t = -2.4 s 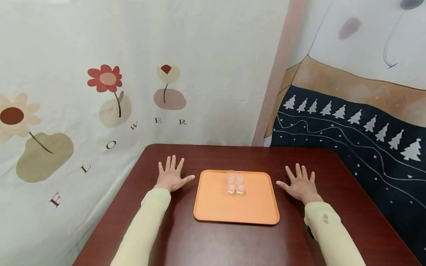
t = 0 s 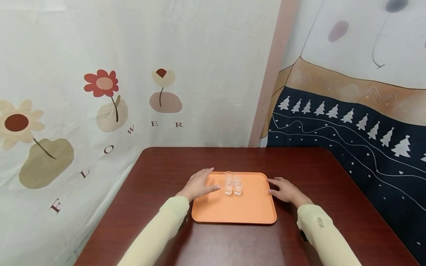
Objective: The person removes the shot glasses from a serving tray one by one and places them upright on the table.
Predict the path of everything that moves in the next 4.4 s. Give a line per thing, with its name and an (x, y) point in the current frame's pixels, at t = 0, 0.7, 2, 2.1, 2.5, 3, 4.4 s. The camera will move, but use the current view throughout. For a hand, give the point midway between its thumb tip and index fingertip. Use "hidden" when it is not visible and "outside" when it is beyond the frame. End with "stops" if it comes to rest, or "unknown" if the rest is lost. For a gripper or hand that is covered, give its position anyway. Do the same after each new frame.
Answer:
clear shot glass: (228, 189) (228, 189) (229, 189) (228, 188) (219, 182) (199, 168) (178, 173)
left hand: (210, 178) (217, 183) (223, 189) (222, 189) (213, 182) (194, 169) (172, 172)

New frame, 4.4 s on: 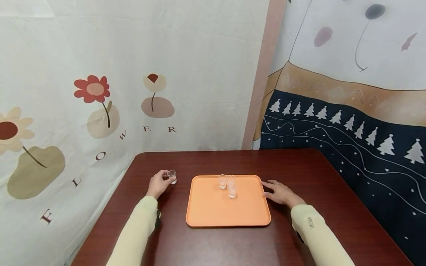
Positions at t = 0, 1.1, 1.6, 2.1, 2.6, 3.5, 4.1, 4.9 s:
clear shot glass: (222, 182) (222, 182) (222, 182) (223, 182) (222, 181) (205, 165) (184, 157) (161, 163)
left hand: (166, 176) (195, 163) (213, 176) (217, 180) (216, 182) (200, 165) (179, 155) (155, 161)

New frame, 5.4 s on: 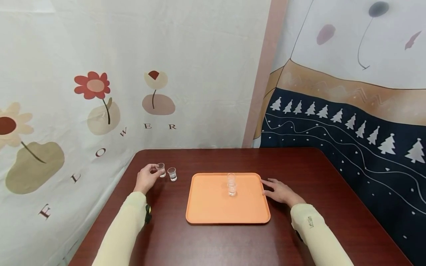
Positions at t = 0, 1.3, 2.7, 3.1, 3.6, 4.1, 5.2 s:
clear shot glass: (232, 190) (232, 190) (232, 190) (232, 190) (232, 190) (233, 190) (215, 178)
left hand: (154, 169) (164, 154) (214, 175) (221, 182) (226, 187) (228, 188) (210, 178)

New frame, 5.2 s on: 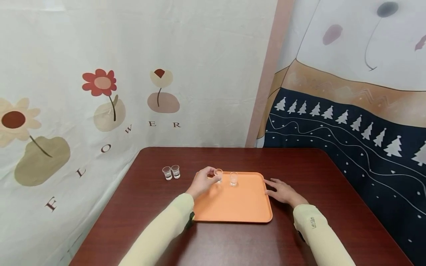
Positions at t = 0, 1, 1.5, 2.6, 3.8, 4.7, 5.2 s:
clear shot glass: (218, 177) (178, 179) (167, 182) stops
clear shot glass: (234, 180) (234, 180) (234, 180) (234, 180) (234, 180) (234, 181) (226, 174)
left hand: (213, 176) (172, 178) (160, 180) (166, 160) (221, 171) (228, 180) (221, 174)

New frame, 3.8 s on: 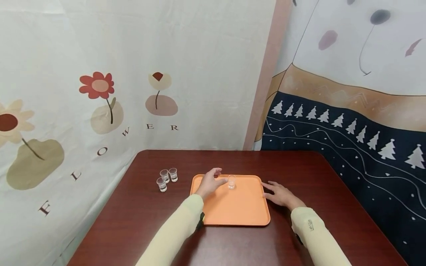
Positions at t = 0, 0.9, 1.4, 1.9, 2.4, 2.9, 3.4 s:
clear shot glass: (232, 183) (231, 183) (224, 176) (205, 171) (190, 175) (180, 179) (176, 181)
left hand: (219, 174) (226, 183) (218, 176) (200, 171) (184, 175) (174, 179) (170, 181)

